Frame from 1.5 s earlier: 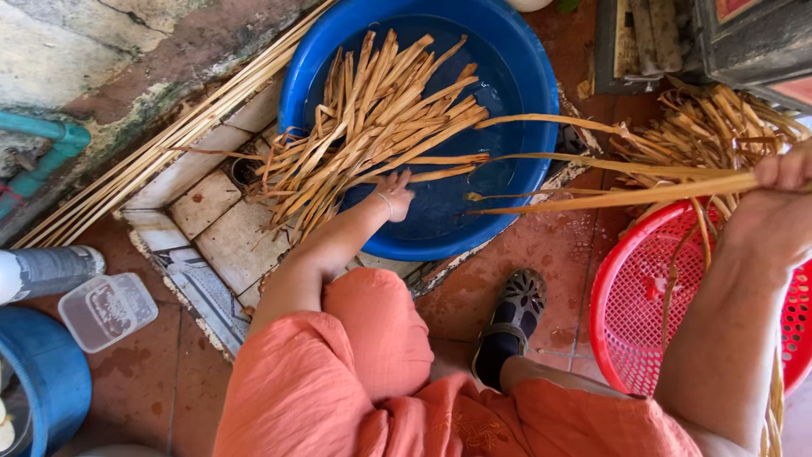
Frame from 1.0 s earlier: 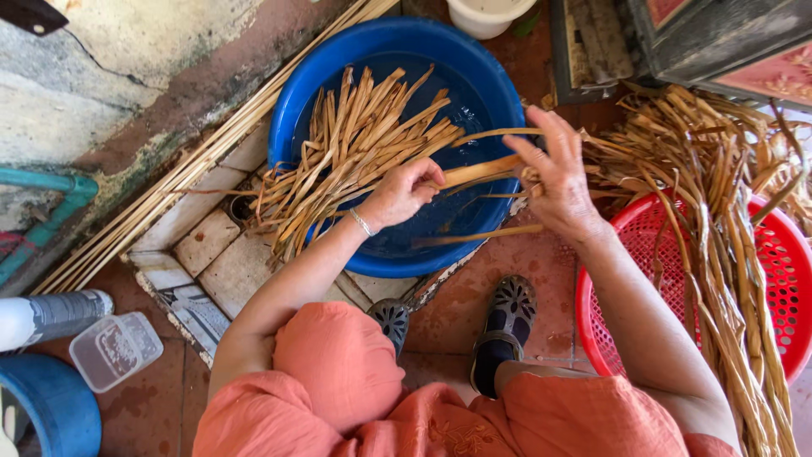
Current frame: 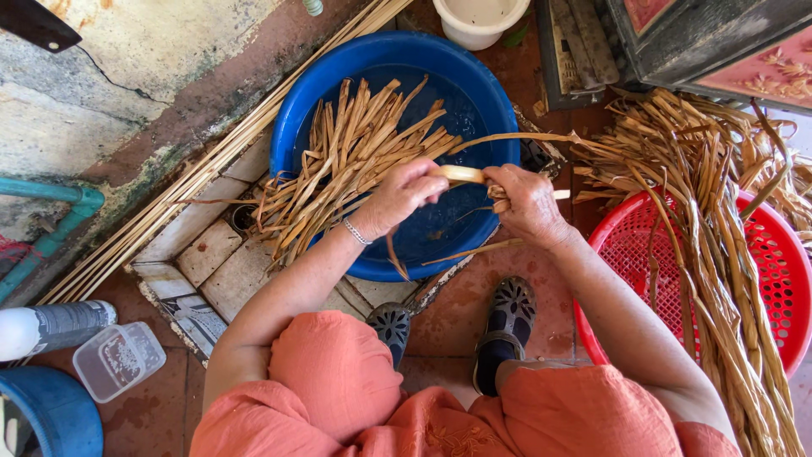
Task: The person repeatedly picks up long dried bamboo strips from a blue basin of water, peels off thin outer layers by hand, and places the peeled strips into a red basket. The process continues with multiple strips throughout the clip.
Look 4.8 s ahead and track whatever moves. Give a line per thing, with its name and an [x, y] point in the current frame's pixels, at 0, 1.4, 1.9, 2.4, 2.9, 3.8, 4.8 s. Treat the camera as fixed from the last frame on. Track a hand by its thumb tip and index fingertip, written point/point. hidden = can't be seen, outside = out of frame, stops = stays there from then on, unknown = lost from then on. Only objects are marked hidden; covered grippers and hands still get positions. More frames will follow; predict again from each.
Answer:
bunch of long tan strips: [480, 180] [479, 208] [484, 168] [507, 185] [523, 192] [625, 168] [512, 202]
left hand: [443, 184]/[443, 189] [465, 212]/[471, 192] [451, 181]/[456, 163] [483, 197]/[485, 214] [493, 216]/[487, 234] [416, 254]/[412, 266] [402, 163]/[408, 147]
right hand: [496, 192]/[485, 172] [479, 204]/[479, 199] [495, 174]/[496, 143] [537, 143]/[514, 150] [592, 115]/[576, 124] [775, 93]/[753, 95] [501, 167]/[494, 146]

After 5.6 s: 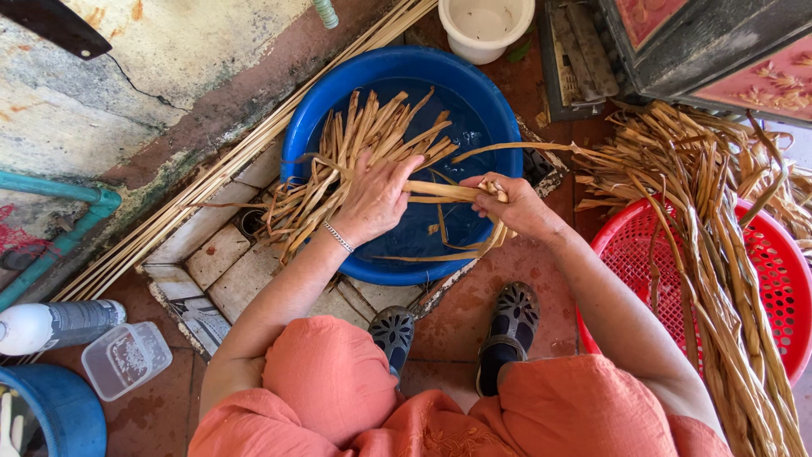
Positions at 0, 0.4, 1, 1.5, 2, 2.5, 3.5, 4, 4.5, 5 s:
bunch of long tan strips: [482, 198] [464, 205] [468, 201] [476, 209] [476, 210] [476, 190] [478, 202] [475, 205] [481, 214] [477, 213]
left hand: [411, 193]/[424, 155] [404, 175]/[406, 173] [425, 188]/[423, 176] [438, 200]/[445, 184] [463, 217]/[469, 191] [441, 197]/[440, 175] [441, 215]/[441, 220] [440, 201]/[436, 196] [461, 216]/[467, 194] [461, 210]/[457, 198]
right hand: [475, 197]/[464, 184] [472, 212]/[459, 199] [481, 215]/[466, 189] [480, 219]/[470, 194] [480, 216]/[470, 196] [481, 191]/[477, 183] [482, 202]/[480, 187] [474, 210]/[472, 199] [483, 212]/[473, 195] [461, 213]/[461, 195]

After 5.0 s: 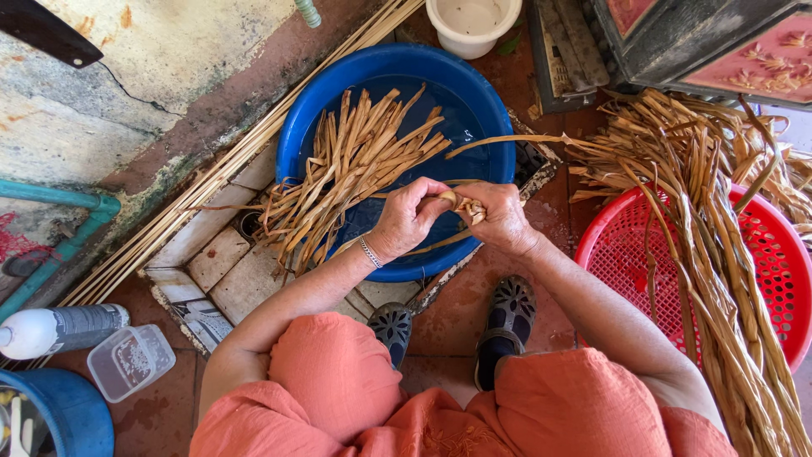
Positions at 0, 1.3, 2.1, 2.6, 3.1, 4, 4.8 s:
bunch of long tan strips: [467, 207] [487, 196] [560, 167] [591, 167] [601, 176] [584, 213] [510, 140]
pile of soaked tan strips: [346, 165] [346, 165] [346, 165] [346, 165] [346, 165] [354, 194] [305, 208]
left hand: [451, 204]/[446, 193] [483, 184]/[483, 187] [498, 213]/[490, 235] [488, 237]/[477, 254] [431, 255]/[431, 253] [359, 233]/[354, 207] [316, 242]/[312, 202]
right hand: [452, 208]/[450, 189] [491, 164]/[473, 160] [645, 110]/[630, 111] [746, 105]/[732, 89] unknown

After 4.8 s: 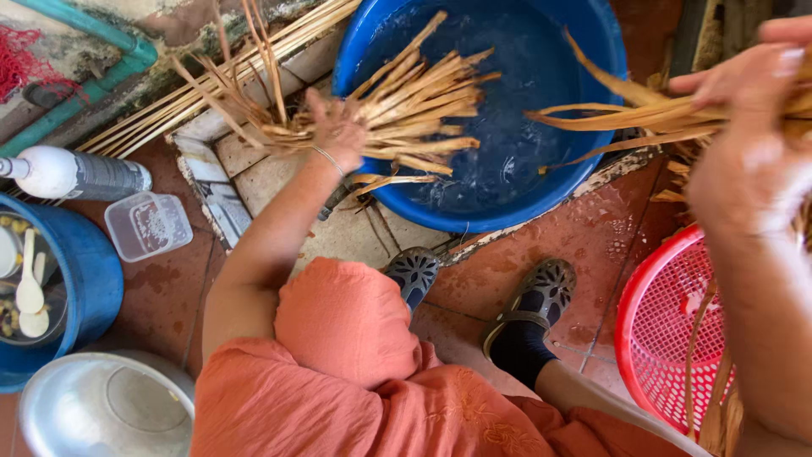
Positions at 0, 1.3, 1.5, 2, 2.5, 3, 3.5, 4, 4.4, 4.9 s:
bunch of long tan strips: [672, 117] [581, 96] [584, 94] [583, 59] [704, 59] [649, 67] [564, 112] [526, 144] [526, 138] [520, 144]
left hand: [361, 160]/[368, 115] outside/[557, 25] outside/[577, 37] [537, 102]/[546, 133] [498, 227]/[496, 246] [414, 160]/[415, 142] [439, 147]/[438, 138] [438, 136]/[439, 131] [446, 143]/[440, 146] [459, 163]/[459, 164]
right hand: [736, 66]/[728, 62] outside outside outside outside outside [545, 90]/[534, 75] [524, 143]/[505, 131] [506, 142]/[498, 120] [500, 148]/[501, 140]

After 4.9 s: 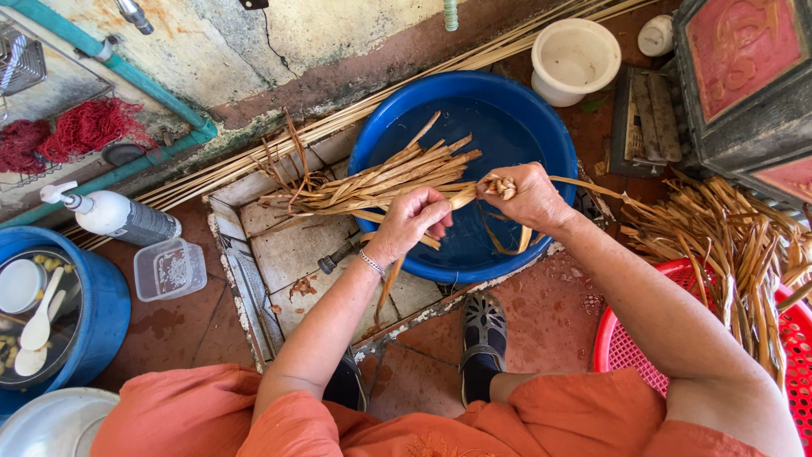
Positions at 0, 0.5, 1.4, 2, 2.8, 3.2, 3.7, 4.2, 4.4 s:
bunch of long tan strips: [495, 193] [489, 200] [498, 193] [508, 187] [569, 161] [556, 178] [521, 197] [499, 190] [494, 182]
left hand: [448, 205]/[448, 208] [469, 216]/[471, 190] [446, 184]/[445, 178] [477, 226]/[479, 234] [414, 249]/[409, 243] [432, 227]/[429, 218] [431, 182]/[440, 175] [461, 207]/[458, 212] [447, 183]/[439, 183]
right hand: [480, 196]/[481, 191] [479, 199]/[478, 196] [473, 178]/[470, 155] [524, 110]/[516, 126] [616, 81]/[635, 90] [533, 127]/[532, 125] [493, 195]/[490, 196] [498, 187]/[488, 175] [488, 186]/[479, 171]

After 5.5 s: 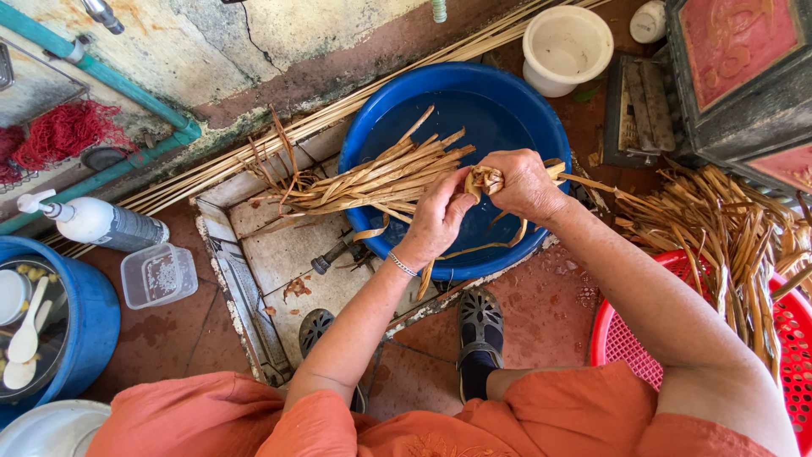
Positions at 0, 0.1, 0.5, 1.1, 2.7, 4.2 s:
bunch of long tan strips: [486, 183] [486, 182] [480, 185] [499, 176] [621, 162] [512, 189]
left hand: [476, 198]/[471, 172] [477, 197]/[471, 173] [462, 182]/[457, 174] [472, 180]/[478, 165] [479, 264]/[473, 277] [448, 164]/[449, 161]
right hand: [484, 183]/[479, 175] [481, 185]/[478, 176] [473, 184]/[473, 180] [489, 132]/[482, 129] [685, 80]/[682, 80] [515, 182]/[498, 175]

